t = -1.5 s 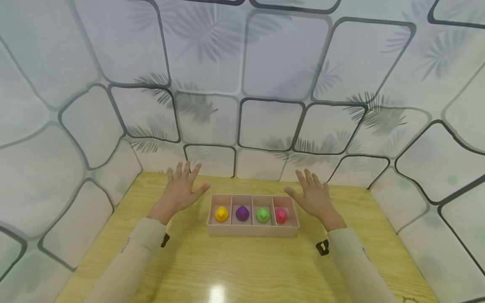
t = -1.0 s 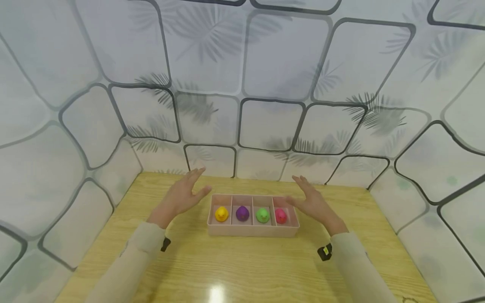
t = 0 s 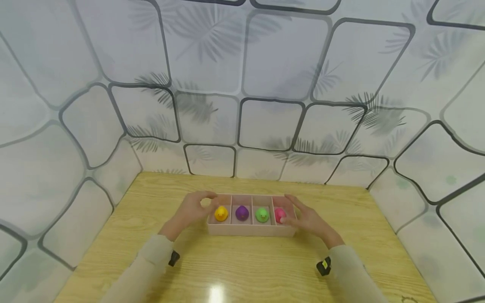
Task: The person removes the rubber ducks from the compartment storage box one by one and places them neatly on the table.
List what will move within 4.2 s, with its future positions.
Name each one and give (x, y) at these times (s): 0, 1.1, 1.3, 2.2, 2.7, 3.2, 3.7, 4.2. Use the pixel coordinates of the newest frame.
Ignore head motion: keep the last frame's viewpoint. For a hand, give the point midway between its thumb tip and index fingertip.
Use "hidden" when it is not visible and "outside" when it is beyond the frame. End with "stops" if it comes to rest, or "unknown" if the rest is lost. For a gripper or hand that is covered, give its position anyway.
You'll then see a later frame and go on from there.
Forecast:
yellow rubber duck: (221, 214) (221, 214) (221, 214) (221, 214) (221, 214) (221, 212) (221, 205) (212, 196)
left hand: (218, 200) (222, 210) (221, 212) (223, 214) (222, 216) (223, 213) (224, 206) (213, 195)

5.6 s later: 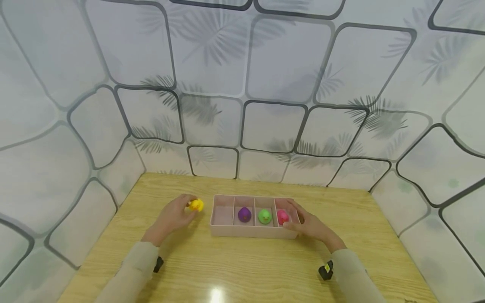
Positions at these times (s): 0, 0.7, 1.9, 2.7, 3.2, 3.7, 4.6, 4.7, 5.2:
left hand: (197, 205) (194, 212) (204, 201) (233, 206) (243, 210) (245, 212) (247, 215) stops

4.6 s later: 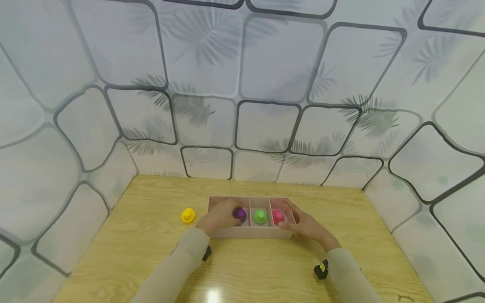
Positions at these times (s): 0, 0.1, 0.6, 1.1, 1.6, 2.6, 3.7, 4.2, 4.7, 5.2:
purple rubber duck: (240, 215) (240, 215) (241, 215) (241, 215) (239, 206) (218, 199) (189, 203) (180, 203) (173, 208) (173, 212)
left hand: (242, 215) (242, 215) (242, 216) (244, 215) (241, 207) (221, 200) (190, 202) (182, 203) (175, 208) (175, 212)

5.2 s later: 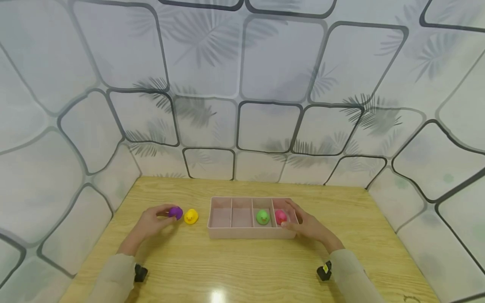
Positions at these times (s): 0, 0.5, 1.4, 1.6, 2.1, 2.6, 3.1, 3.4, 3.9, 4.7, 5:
left hand: (177, 213) (176, 215) (175, 217) (175, 217) (179, 210) (193, 200) (205, 200) (211, 201) (221, 203) (240, 205) (246, 205)

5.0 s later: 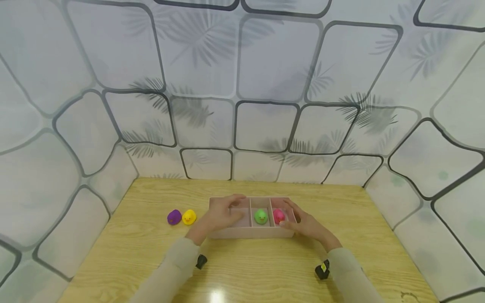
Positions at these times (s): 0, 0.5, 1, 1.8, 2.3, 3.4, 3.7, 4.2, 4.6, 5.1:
green rubber duck: (261, 216) (261, 216) (261, 216) (261, 217) (262, 216) (262, 215) (262, 214) (262, 209) (257, 204) (249, 198)
left hand: (244, 205) (253, 207) (261, 211) (265, 213) (264, 214) (264, 215) (265, 213) (264, 209) (259, 204) (252, 199)

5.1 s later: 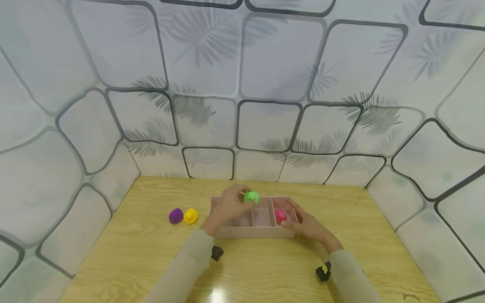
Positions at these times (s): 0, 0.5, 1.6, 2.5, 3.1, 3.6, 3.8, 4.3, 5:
green rubber duck: (251, 198) (244, 196) (226, 195) (205, 192) (189, 193) (176, 196) (172, 198) (166, 201) (164, 206)
left hand: (254, 198) (247, 197) (228, 195) (206, 192) (190, 193) (176, 195) (172, 197) (166, 200) (162, 207)

